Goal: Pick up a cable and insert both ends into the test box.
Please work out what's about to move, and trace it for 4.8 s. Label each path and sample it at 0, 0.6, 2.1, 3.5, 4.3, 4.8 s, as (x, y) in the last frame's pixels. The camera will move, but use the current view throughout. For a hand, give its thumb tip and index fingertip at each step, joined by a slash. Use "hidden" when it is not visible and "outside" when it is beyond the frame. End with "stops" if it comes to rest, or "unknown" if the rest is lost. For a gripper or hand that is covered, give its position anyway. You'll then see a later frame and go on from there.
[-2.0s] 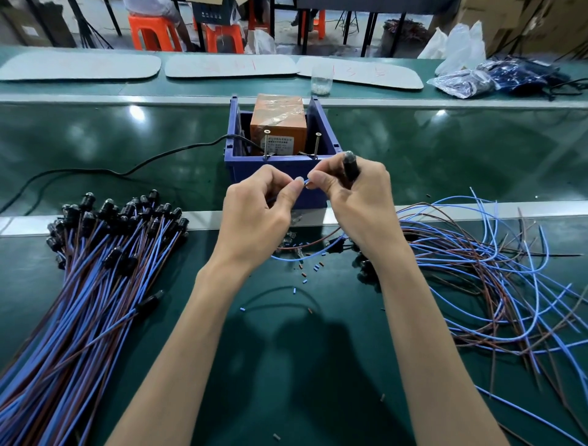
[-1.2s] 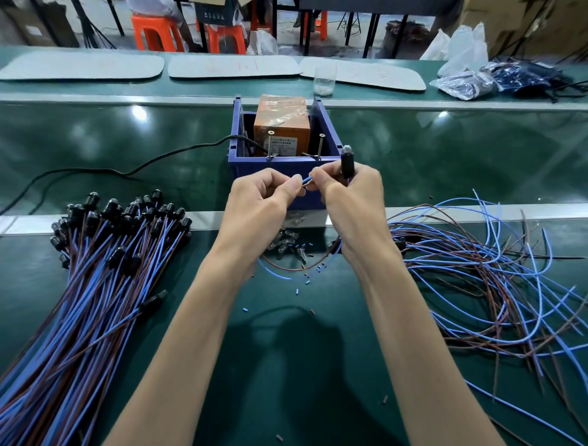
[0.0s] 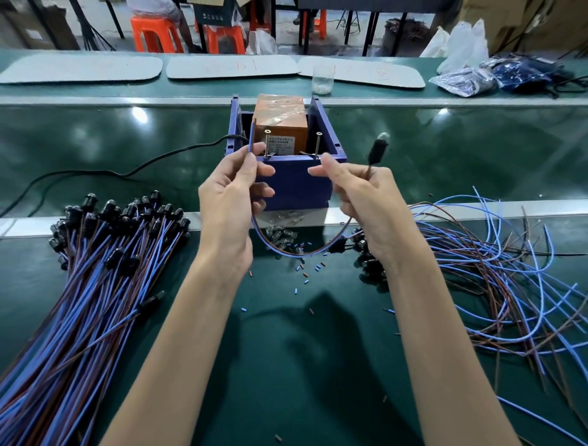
blue and brown cable with bulb socket: (308, 254) (315, 266) (324, 247) (331, 237) stops
left hand: (251, 157)/(265, 148) (281, 160)/(282, 163) (249, 171)/(253, 170) (243, 180)/(256, 166) stops
right hand: (330, 144)/(307, 169) (282, 196)/(280, 192) (345, 158)/(341, 155) (352, 175)/(339, 169) stops

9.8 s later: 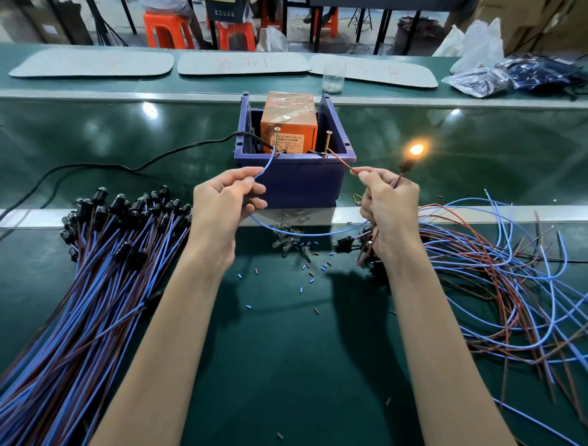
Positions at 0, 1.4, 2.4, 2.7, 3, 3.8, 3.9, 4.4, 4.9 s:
blue and brown cable with bulb socket: (340, 232) (369, 276) (411, 161) (568, 124) (496, 121) (485, 233) (485, 232) (484, 230) hidden
blue and brown cable with bulb socket: (82, 345) (82, 345) (82, 345) (82, 345) (82, 345) (82, 345) (82, 345) (80, 346) (95, 273)
left hand: (248, 180)/(263, 170) (301, 192)/(333, 199) (331, 198)/(326, 188) (332, 200)/(336, 194) (333, 204)/(344, 202) (283, 233)/(275, 239) (245, 259)/(234, 249) (176, 311)/(162, 308) (224, 173)/(203, 169)
right hand: (362, 177)/(352, 173) (401, 121)/(366, 156) (531, 109)/(480, 131) (507, 152)/(524, 117) (440, 178)/(424, 167) (404, 247)/(410, 242) (407, 251)/(412, 244) (394, 225)/(405, 219) (276, 212)/(269, 208)

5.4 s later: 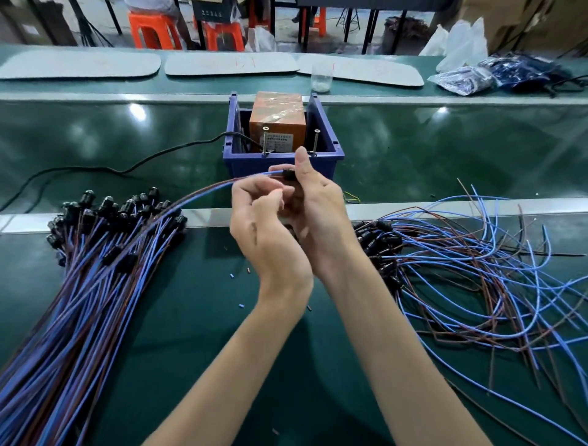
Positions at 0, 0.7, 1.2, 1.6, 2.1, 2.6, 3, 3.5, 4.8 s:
blue and brown cable with bulb socket: (165, 213) (262, 215) (317, 249) (332, 265) (327, 262) (326, 264) (321, 256) (329, 263) (321, 276)
left hand: (274, 190)/(282, 186) (177, 168)/(183, 191) (253, 146)/(280, 184) (295, 170)/(309, 193) (302, 164)/(305, 206) (305, 180)/(304, 216) (283, 176)/(283, 215) (280, 164)/(287, 213) (300, 188)/(299, 222)
right hand: (295, 150)/(270, 174) (365, 144)/(374, 163) (374, 131)/(351, 142) (324, 149)/(320, 152) (315, 163)/(320, 166) (316, 182)/(319, 186) (341, 171)/(341, 175) (325, 191)/(312, 172) (307, 180)/(310, 180)

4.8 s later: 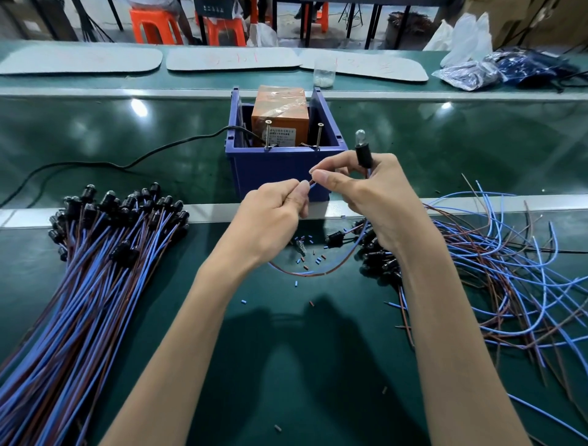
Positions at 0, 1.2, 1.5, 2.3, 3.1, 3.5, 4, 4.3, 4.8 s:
blue and brown cable with bulb socket: (326, 271) (328, 271) (328, 271) (318, 269) (320, 272) (321, 256) (323, 265) (319, 252) (325, 240)
left hand: (304, 182)/(303, 217) (307, 193)/(306, 220) (303, 194)/(295, 224) (284, 167)/(295, 154) (271, 161)/(282, 165) (303, 171)/(307, 175) (312, 174)/(318, 177) (261, 167)/(272, 167) (250, 166)/(255, 156)
right hand: (311, 174)/(314, 175) (314, 188)/(320, 193) (327, 196)/(330, 201) (304, 169)/(287, 195) (303, 167)/(301, 172) (324, 148)/(320, 153) (317, 149)/(305, 159) (334, 144)/(320, 147) (358, 145)/(362, 127)

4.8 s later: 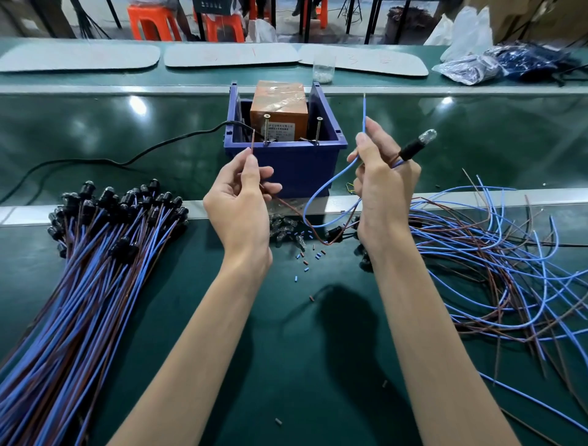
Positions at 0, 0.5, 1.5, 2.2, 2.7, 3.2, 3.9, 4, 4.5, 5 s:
blue and brown cable with bulb socket: (324, 235) (324, 238) (327, 244) (328, 245) (328, 245) (329, 246) (339, 257) (352, 260) (353, 188) (495, 122)
left hand: (248, 160)/(253, 150) (245, 169)/(248, 151) (251, 171)/(258, 155) (255, 172)/(260, 154) (256, 173)/(263, 154) (257, 173)/(263, 153) (297, 169)/(318, 171) (292, 159)/(333, 176) (344, 189)/(362, 213) (345, 197)/(359, 214)
right hand: (357, 138)/(361, 120) (355, 161)/(347, 137) (345, 163)/(334, 148) (343, 163)/(333, 149) (342, 163)/(331, 150) (342, 163)/(330, 151) (324, 155)/(311, 165) (335, 144)/(321, 159) (405, 118)/(385, 124) (396, 157)/(411, 146)

